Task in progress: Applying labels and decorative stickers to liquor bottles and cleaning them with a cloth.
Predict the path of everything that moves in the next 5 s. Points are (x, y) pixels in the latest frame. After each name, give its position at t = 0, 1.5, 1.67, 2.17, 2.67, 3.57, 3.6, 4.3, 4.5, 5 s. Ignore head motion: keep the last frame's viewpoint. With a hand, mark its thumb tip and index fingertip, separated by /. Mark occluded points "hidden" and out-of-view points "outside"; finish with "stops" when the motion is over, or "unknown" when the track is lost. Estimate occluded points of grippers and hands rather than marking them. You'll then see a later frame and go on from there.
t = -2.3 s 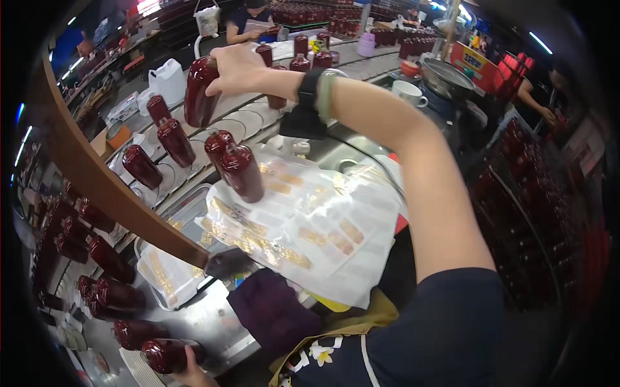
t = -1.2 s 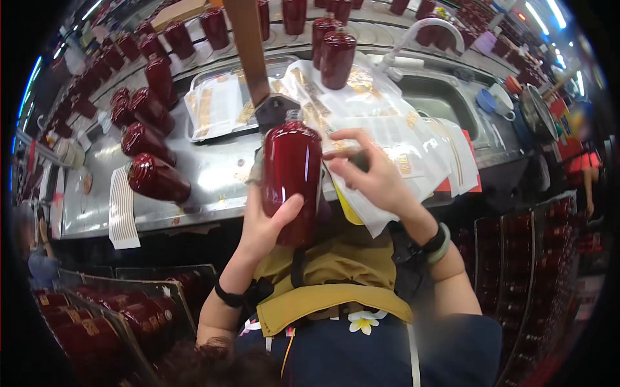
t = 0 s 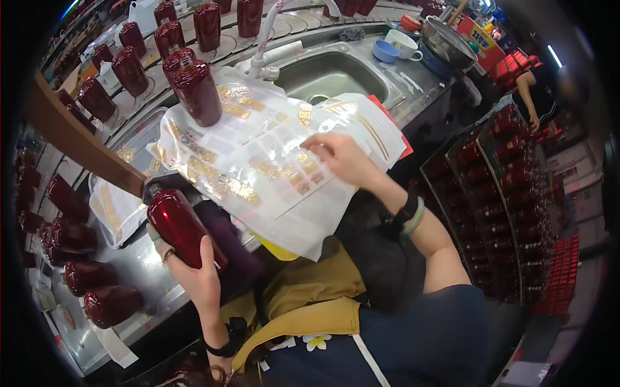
dark red liquor bottle: (184, 229) (188, 238) (190, 238) (193, 238) stops
gold character decal: hidden (216, 185) (207, 199) (187, 245) (186, 228) (189, 232) (189, 232) (192, 231) (193, 231) (183, 233)
dark green scraper: hidden (254, 162) (247, 180) (212, 215) (200, 183) (203, 193) (203, 193) (216, 208) (217, 207) hidden
left hand: (202, 239)/(156, 224) (210, 244)/(156, 231) (203, 244)/(169, 221) (179, 250)/(164, 219) (194, 241)/(165, 219) (196, 242)/(166, 220) (196, 243)/(166, 220) (176, 234)/(168, 217) unknown
right hand: (313, 148)/(305, 146) (221, 170)/(223, 162) (217, 189)/(218, 184) (188, 227)/(188, 223) (173, 200)/(177, 188) (174, 212)/(183, 195) (174, 212)/(183, 195) (189, 228)/(188, 191) (190, 229)/(190, 191) (186, 230)/(183, 196)

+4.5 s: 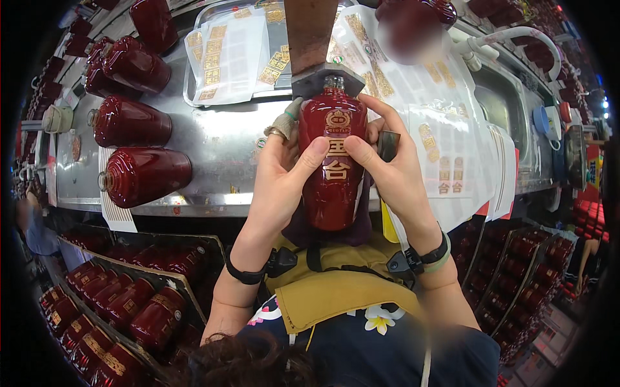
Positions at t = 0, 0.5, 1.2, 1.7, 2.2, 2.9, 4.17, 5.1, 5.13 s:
dark red liquor bottle: (332, 159) (326, 156) (315, 156) (332, 158) (331, 156) (331, 162) stops
gold character decal: (337, 146) (316, 137) (299, 135) (332, 146) (336, 148) (337, 150) (335, 148) stops
dark green scraper: (387, 145) hidden hidden (389, 122) (388, 120) (334, 110) (347, 123) (417, 141) (415, 139)
right hand: (342, 144)/(358, 102) (330, 140)/(344, 100) (315, 134)/(338, 92) (352, 121)/(346, 96) (340, 120)/(349, 102) (362, 98)/(335, 79) (353, 170)/(342, 157) (424, 140)/(434, 122) (422, 136)/(432, 118)

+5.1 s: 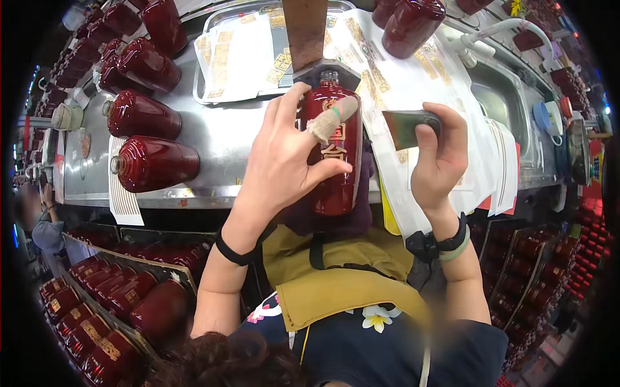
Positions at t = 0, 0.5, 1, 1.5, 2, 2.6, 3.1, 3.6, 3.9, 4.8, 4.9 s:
dark red liquor bottle: (332, 146) (329, 163) (330, 150) (334, 148) (333, 147) (328, 148) (323, 146) stops
gold character decal: (333, 134) (331, 132) (328, 130) (324, 129) (314, 133) (302, 130) (295, 124) (299, 124) (298, 126) (304, 125) (303, 124)
dark green scraper: (410, 128) (447, 122) (475, 119) (496, 117) hidden hidden hidden hidden hidden (503, 109) (528, 118)
partly used decal sheet: (447, 151) (447, 151) (447, 151) (447, 151) (431, 150) (435, 149) (473, 148) (530, 180) stops
full gold character decal sheet: hidden hidden hidden hidden hidden hidden hidden (426, 142) (427, 145) (455, 145) (476, 144)
left hand: (347, 167)/(339, 107) (205, 127)/(273, 86) (248, 117)/(301, 108) (323, 127)/(306, 100) (298, 135)/(296, 112) (270, 131)/(289, 114) (257, 124)/(282, 110) (262, 122)/(287, 110) stops
right hand: (416, 124)/(425, 107) (311, 143)/(304, 129) (348, 122)/(343, 109) (470, 100)/(476, 104) (449, 108)/(450, 91) (437, 115)/(443, 98) (482, 129)/(476, 115) (510, 131)/(514, 120) (450, 119)/(447, 104) (488, 123)/(483, 120) (510, 127)/(506, 123)

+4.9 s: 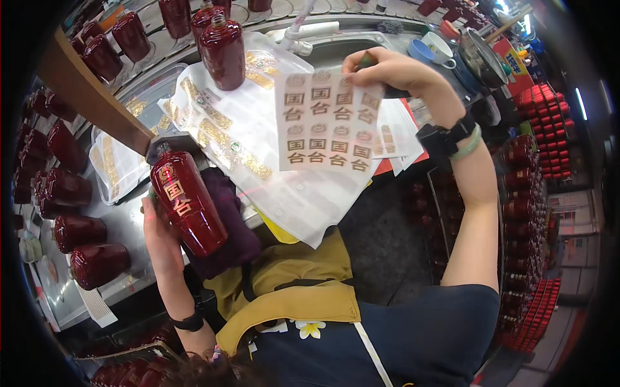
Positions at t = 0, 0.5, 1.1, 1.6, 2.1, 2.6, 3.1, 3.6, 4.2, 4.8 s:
gold character decal: (174, 191) (173, 194) (172, 198) (177, 195) (182, 194) (187, 183) (176, 189) stops
dark green scraper: (368, 64) (374, 80) (378, 94) (362, 78) hidden hidden hidden (240, 178) (254, 198) (248, 195)
full gold character decal sheet: (328, 122) (362, 127) stops
gold band decal with green seal: hidden hidden hidden hidden hidden (315, 69) (248, 108) (191, 193) (203, 229) (206, 219)
left hand: (141, 201)/(162, 183) (146, 203)/(165, 185) (144, 205)/(164, 188) (149, 204)/(170, 186) (151, 203)/(174, 183) (174, 201)/(171, 181) (179, 192)/(136, 164) (173, 196)/(151, 168) (172, 246)/(161, 219) (177, 230)/(172, 211)
right hand: (351, 85)/(349, 84) (361, 68)/(364, 67) (358, 81)/(358, 91) (349, 62)/(347, 58) (298, 83)/(288, 79) (327, 69)/(336, 70) (254, 91)/(245, 87) (218, 205)/(213, 189) (230, 215)/(239, 210) (222, 204)/(229, 202)

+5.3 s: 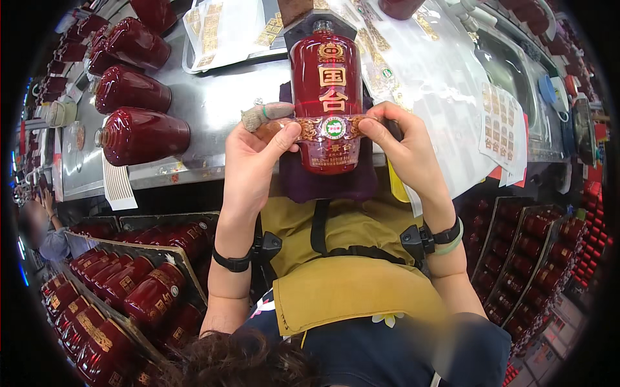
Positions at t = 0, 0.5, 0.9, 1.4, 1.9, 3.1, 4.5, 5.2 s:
dark green scraper: (392, 130) (392, 129) (391, 128) (394, 121) (339, 119) (388, 123) (388, 121) (403, 127)
left hand: (295, 129)/(290, 109) (296, 128)/(291, 108) (295, 127)/(290, 107) (300, 126)/(283, 96) (337, 137)/(289, 82) (321, 138)/(290, 82) (318, 136)/(290, 85) (324, 143)/(291, 84)
right hand: (359, 123)/(362, 126) (358, 123)/(361, 125) (357, 125)/(361, 127) (361, 122)/(372, 110) (373, 113)/(334, 89) (344, 143)/(357, 85) (378, 133)/(385, 94) (367, 135)/(380, 95)

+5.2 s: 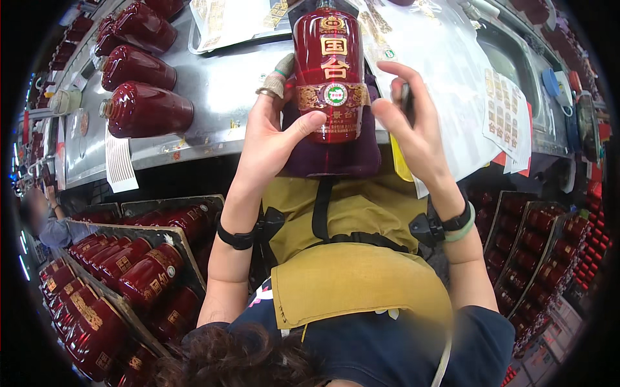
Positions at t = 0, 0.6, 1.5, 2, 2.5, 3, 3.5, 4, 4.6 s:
dark red liquor bottle: (329, 74) (330, 74) (335, 76) (340, 75) (347, 72) (343, 75) (328, 76) stops
gold character decal: (334, 45) (336, 48) (345, 51) (363, 46) (375, 43) (367, 42) (312, 54) (297, 57) hidden
dark green scraper: (405, 101) (395, 93) (376, 123) hidden hidden hidden hidden (381, 97) (382, 98)
gold band decal with green seal: (335, 96) (336, 97) (341, 99) (364, 95) (373, 90) (370, 88) (319, 100) (328, 102) (330, 102)
left hand: (326, 114)/(294, 60) (285, 100)/(281, 64) (316, 153)/(293, 98) (326, 152)/(307, 95) (307, 94)/(307, 69) (293, 113)/(287, 70) (343, 133)/(299, 76) (315, 93)/(314, 80) (322, 96)/(309, 73)
right hand: (369, 107)/(382, 71) (388, 106)/(387, 75) (334, 158)/(372, 68) (342, 145)/(368, 76) (349, 149)/(372, 80) (342, 151)/(372, 77) (333, 145)/(363, 65) (348, 91)/(359, 67) (344, 96)/(357, 66)

